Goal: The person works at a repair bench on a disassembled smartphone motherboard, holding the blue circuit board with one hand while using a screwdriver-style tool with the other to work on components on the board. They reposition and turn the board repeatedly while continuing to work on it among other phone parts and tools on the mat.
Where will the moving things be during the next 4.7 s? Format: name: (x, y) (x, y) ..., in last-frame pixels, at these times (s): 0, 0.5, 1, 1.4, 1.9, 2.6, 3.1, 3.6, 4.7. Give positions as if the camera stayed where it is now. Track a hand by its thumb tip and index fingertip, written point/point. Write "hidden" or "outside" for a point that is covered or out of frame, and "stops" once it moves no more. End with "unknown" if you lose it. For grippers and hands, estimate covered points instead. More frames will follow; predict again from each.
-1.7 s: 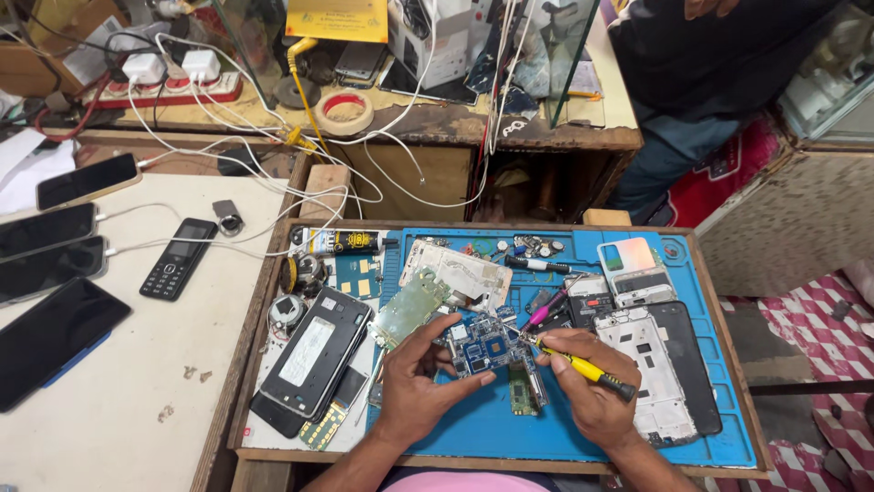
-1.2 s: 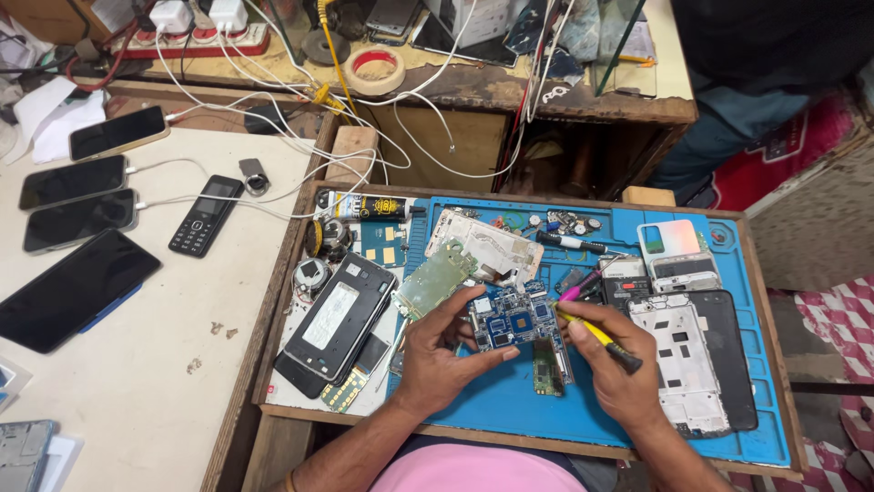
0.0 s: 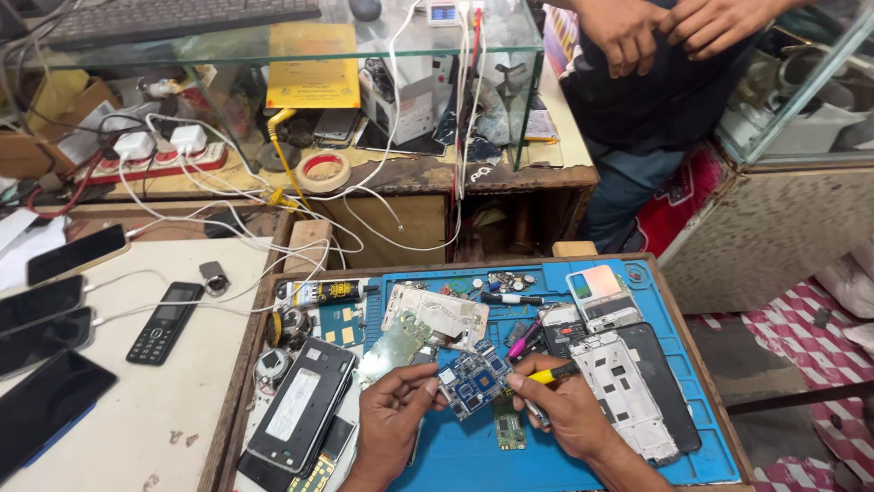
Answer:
blue smartphone motherboard: (478, 381) (476, 386) (467, 393) (467, 397) (472, 395) (474, 403) (475, 398) (479, 400) (481, 394)
yellow and black screwdriver: (541, 377) (537, 382) (523, 398) (521, 403) (527, 404) (530, 406) (533, 402) stops
left hand: (432, 387)/(436, 366) (428, 387)/(434, 368) (421, 383)/(427, 365) (422, 384)/(427, 367) (435, 393)/(444, 385) (447, 406)/(431, 410) (436, 387)/(440, 385) (452, 398)/(441, 401) (438, 386)/(446, 387)
right hand: (515, 379)/(517, 389) (512, 389)/(516, 398) (497, 409)/(510, 417) (496, 415)/(512, 426) (501, 414)/(517, 427) (503, 417)/(517, 433) (508, 412)/(519, 426) stops

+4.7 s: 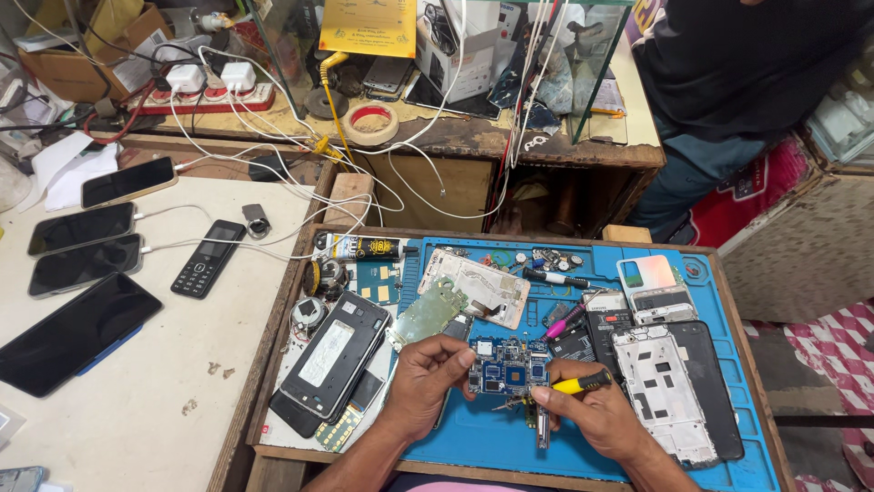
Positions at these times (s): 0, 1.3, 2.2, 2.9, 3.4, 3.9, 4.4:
blue smartphone motherboard: (509, 369) (513, 380) (516, 359) (522, 351) (527, 349) (528, 354) (522, 357)
yellow and black screwdriver: (565, 387) (572, 391) (563, 388) (572, 383) (582, 373) (591, 368) (595, 410)
left hand: (468, 355)/(475, 357) (483, 379)/(464, 379) (484, 365)/(477, 342) (490, 373)/(482, 327) (492, 377)/(489, 338) (503, 398)/(471, 313) (510, 401)/(488, 328)
right hand: (539, 393)/(546, 406) (543, 400)/(558, 412) (535, 394)/(535, 398) (543, 386)/(549, 398) (551, 370)/(550, 385) (564, 364)/(557, 367) (567, 394)/(567, 373)

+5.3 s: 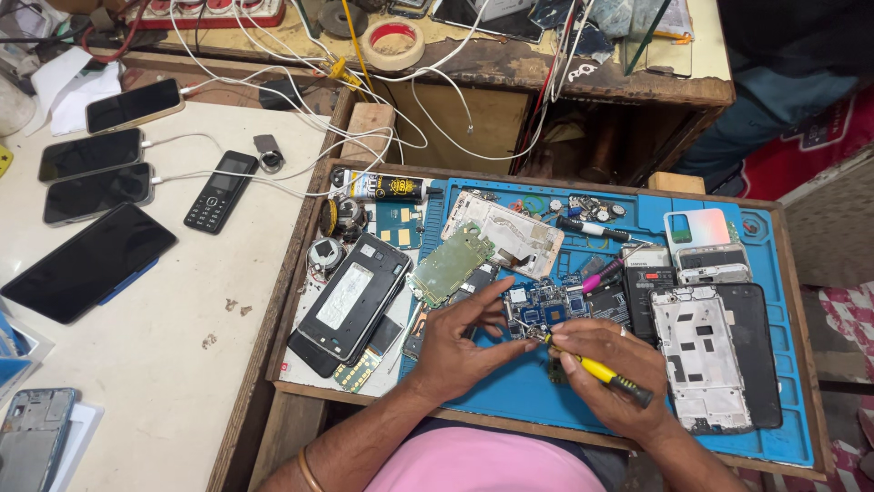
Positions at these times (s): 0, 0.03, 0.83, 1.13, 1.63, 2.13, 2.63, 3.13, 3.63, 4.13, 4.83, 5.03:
blue smartphone motherboard: (546, 309) (546, 309) (541, 309) (541, 311) (540, 311) (542, 317) (545, 317) (543, 325) stops
yellow and black screwdriver: (597, 369) (598, 367) (638, 362) (648, 349) (613, 317) (604, 320) (608, 320) (607, 321) (601, 324) stops
left hand: (528, 350)/(512, 279) (528, 350)/(512, 279) (526, 348)/(505, 278) (522, 350)/(503, 281) (522, 346)/(503, 274) (526, 355)/(510, 286) (527, 352)/(509, 285) (531, 365)/(511, 293) (534, 369)/(518, 295) (535, 365)/(516, 292) stops
right hand: (570, 356)/(563, 338) (570, 355)/(564, 336) (605, 340)/(602, 327) (617, 330)/(612, 316) (589, 308)/(576, 297) (580, 312)/(564, 313) (581, 312)/(569, 317) (580, 318)/(572, 320) (573, 322)/(563, 327) stops

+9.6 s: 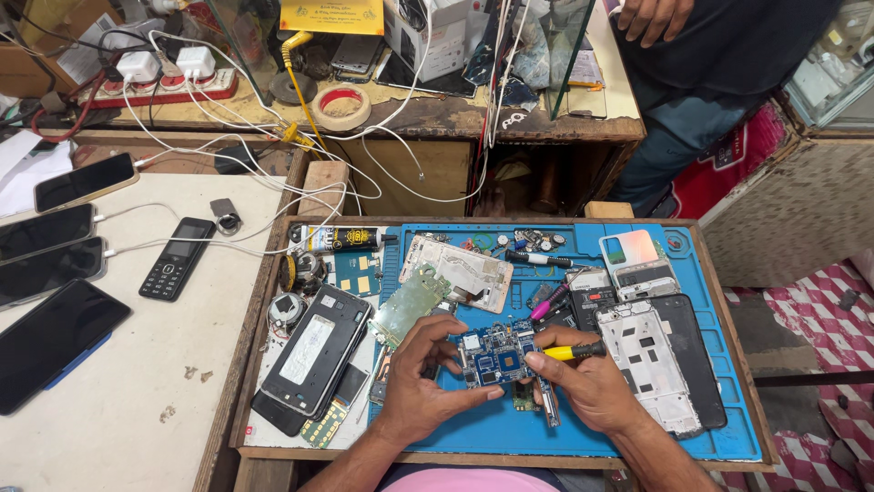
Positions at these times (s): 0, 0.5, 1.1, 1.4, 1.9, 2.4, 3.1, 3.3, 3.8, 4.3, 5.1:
yellow and black screwdriver: (557, 353) (557, 353) (557, 354) (557, 354) (557, 354) (556, 352) (593, 383) (556, 398) (551, 404) (565, 406) (578, 359)
right hand: (534, 357)/(525, 360) (536, 355)/(524, 357) (535, 356)/(523, 358) (533, 357)/(523, 358) (533, 357)/(521, 358) (534, 357)/(524, 358) (565, 361)/(558, 351) (529, 388)/(524, 367) (522, 392)/(517, 370) (536, 389)/(529, 372) (552, 355)/(544, 339)

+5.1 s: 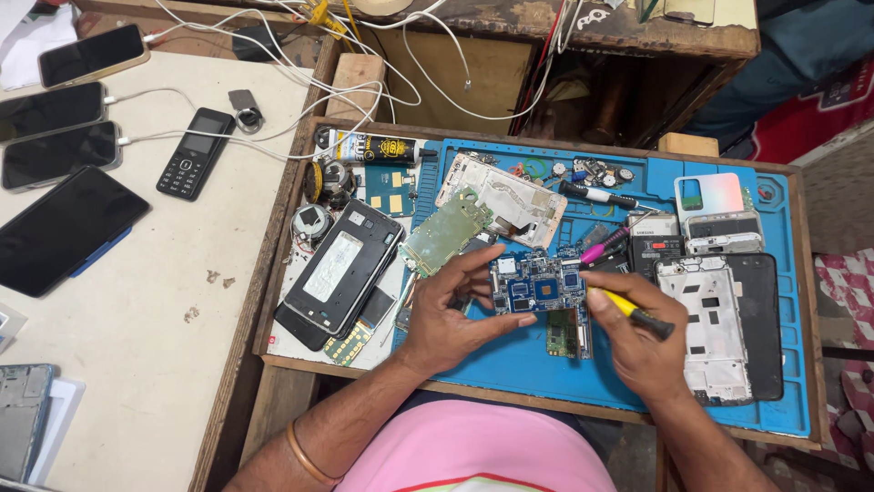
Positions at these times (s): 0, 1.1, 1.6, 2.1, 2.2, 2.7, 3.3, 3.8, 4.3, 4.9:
yellow and black screwdriver: (621, 303) (624, 296) (621, 297) (595, 330) (592, 334) (591, 339) (623, 301) (622, 294) (598, 282) (595, 281)
left hand: (524, 324)/(502, 246) (498, 285)/(504, 266) (495, 283)/(496, 247) (490, 277)/(497, 251) (488, 278)/(497, 252) (491, 278)/(500, 252) (510, 301)/(507, 254) (524, 337)/(506, 252) (521, 322)/(502, 246) (521, 323)/(501, 249)
right hand: (593, 295)/(586, 278) (593, 294)/(585, 285) (593, 296)/(583, 286) (565, 325)/(562, 306) (563, 324)/(564, 304) (560, 322)/(562, 305) (592, 305)/(589, 285) (593, 301)/(589, 279) (575, 287)/(567, 272) (573, 284)/(562, 270)

